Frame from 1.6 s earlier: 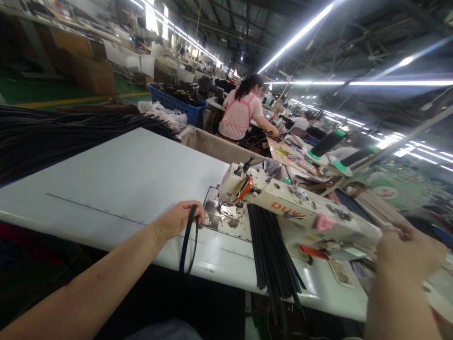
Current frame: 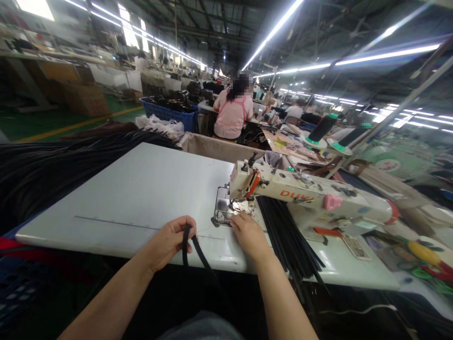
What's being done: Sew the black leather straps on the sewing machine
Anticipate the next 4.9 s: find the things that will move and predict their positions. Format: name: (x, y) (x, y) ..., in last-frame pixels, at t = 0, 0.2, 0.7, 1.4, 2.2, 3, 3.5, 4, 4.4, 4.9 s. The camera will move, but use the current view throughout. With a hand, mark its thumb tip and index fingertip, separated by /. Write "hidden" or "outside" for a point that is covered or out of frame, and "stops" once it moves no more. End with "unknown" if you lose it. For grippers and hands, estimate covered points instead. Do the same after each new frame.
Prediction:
black leather strap: (188, 229) (188, 229) (207, 242) (199, 232) (194, 231) (199, 231) (201, 233) (201, 232) (202, 229) (194, 234)
pink-handled thread snips: (234, 215) (233, 234) (231, 249) (221, 260) (221, 243) (226, 246) (229, 250) (234, 247) stops
left hand: (199, 232)/(194, 232) (200, 229)/(195, 229) (215, 245)/(212, 235) (211, 229)/(210, 231) (204, 230)/(206, 234) (209, 230)/(209, 234) (215, 231)/(212, 235) (215, 226)/(213, 232) (214, 225)/(211, 232) (208, 232)/(204, 238)
right hand: (234, 223)/(230, 224) (235, 234)/(230, 237) (215, 249)/(222, 259) (218, 259)/(217, 262) (222, 244)/(219, 237) (222, 246)/(218, 244) (222, 247)/(217, 248) (227, 244)/(227, 250) (226, 242)/(226, 248) (229, 244)/(229, 244)

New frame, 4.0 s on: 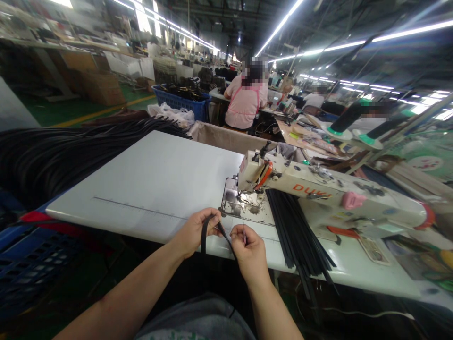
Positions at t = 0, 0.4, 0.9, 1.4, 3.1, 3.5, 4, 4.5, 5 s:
black leather strap: (208, 220) (208, 218) (201, 222) (205, 231) (216, 229) (215, 227) (221, 213) (229, 213) (223, 193)
pink-handled thread snips: (241, 238) (241, 237) (240, 235) (234, 241) (253, 247) (236, 282) (241, 269) (240, 257) (239, 232)
left hand: (222, 216)/(220, 222) (221, 215)/(218, 221) (214, 221)/(210, 226) (220, 228)/(215, 234) (231, 225)/(226, 229) (229, 225)/(221, 227) (232, 214)/(230, 212) (234, 211)/(237, 212) (228, 190)/(228, 191)
right hand: (234, 234)/(233, 240) (232, 232)/(232, 238) (236, 235)/(235, 234) (234, 241)/(234, 253) (244, 244)/(246, 260) (232, 258)/(220, 249) (239, 251)/(230, 245) (235, 243)/(231, 238) (236, 223)/(233, 219)

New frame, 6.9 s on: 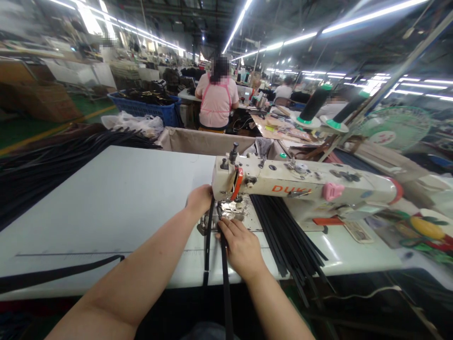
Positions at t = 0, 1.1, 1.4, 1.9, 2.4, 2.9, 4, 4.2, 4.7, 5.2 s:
black leather strap: (212, 202) (210, 194) (204, 195) (202, 211) (206, 225) (204, 231) (204, 231) (204, 231) (210, 230) (210, 234)
pink-handled thread snips: hidden hidden hidden (226, 243) (225, 245) (231, 241) (225, 231) (227, 231) (226, 234) (221, 230)
loose black thread: hidden hidden hidden hidden hidden hidden (185, 227) (176, 225) (158, 219) (158, 219)
left hand: (214, 194)/(213, 195) (212, 189)/(215, 189) (209, 183)/(210, 185) (209, 210)/(199, 190) (203, 249)/(206, 233) (198, 239)/(199, 243) (179, 226)/(185, 227) (171, 224)/(176, 208) (212, 238)/(212, 227) (213, 243)/(214, 229)
right hand: (221, 235)/(217, 222) (222, 235)/(217, 225) (223, 236)/(218, 225) (223, 235)/(218, 225) (222, 234)/(218, 221) (230, 245)/(224, 233) (222, 234)/(222, 231) (224, 236)/(226, 233) (219, 233)/(216, 234) (218, 233)/(217, 238)

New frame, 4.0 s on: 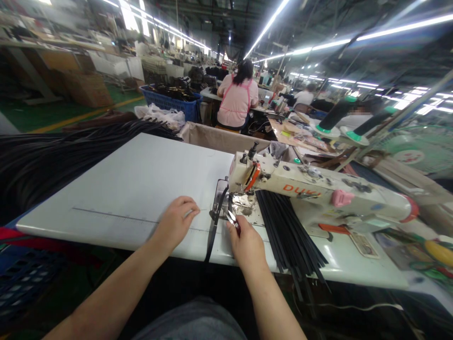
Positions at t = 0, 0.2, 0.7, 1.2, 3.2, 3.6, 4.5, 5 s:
pink-handled thread snips: (234, 221) (235, 221) (234, 223) (230, 220) (232, 220) (229, 228) (226, 228) (243, 222)
loose black thread: (200, 211) (194, 207) (179, 199) stops
left hand: (194, 210)/(199, 212) (188, 207)/(193, 194) (221, 226)/(222, 216) (222, 229)/(224, 218) (222, 225)/(226, 220) (220, 232)/(232, 219) (221, 232)/(233, 218) (218, 219)/(218, 215)
right hand: (230, 223)/(231, 221) (232, 225)/(234, 223) (228, 222)/(225, 222) (228, 221)/(226, 225) (231, 222)/(231, 230) (227, 229)/(227, 236) (226, 230)/(226, 238) (243, 224)/(242, 232)

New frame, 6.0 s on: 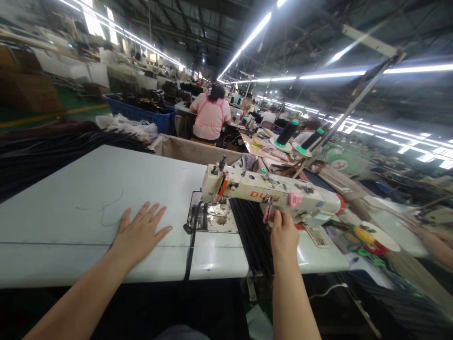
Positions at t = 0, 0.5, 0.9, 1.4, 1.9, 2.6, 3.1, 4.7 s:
black leather strap: (194, 230) (195, 234) (196, 238) (189, 236) (174, 215) (190, 228) (193, 224) (196, 219)
bunch of black leather straps: hidden hidden hidden (242, 222) (241, 225) (240, 247) (233, 260) (219, 264)
right hand: (276, 209)/(273, 212) (263, 178)/(263, 173) (270, 196)/(270, 193) (243, 238)/(249, 233) (244, 234)/(247, 232) (233, 237)/(233, 249) (221, 274)/(222, 278) (207, 266)/(210, 271)

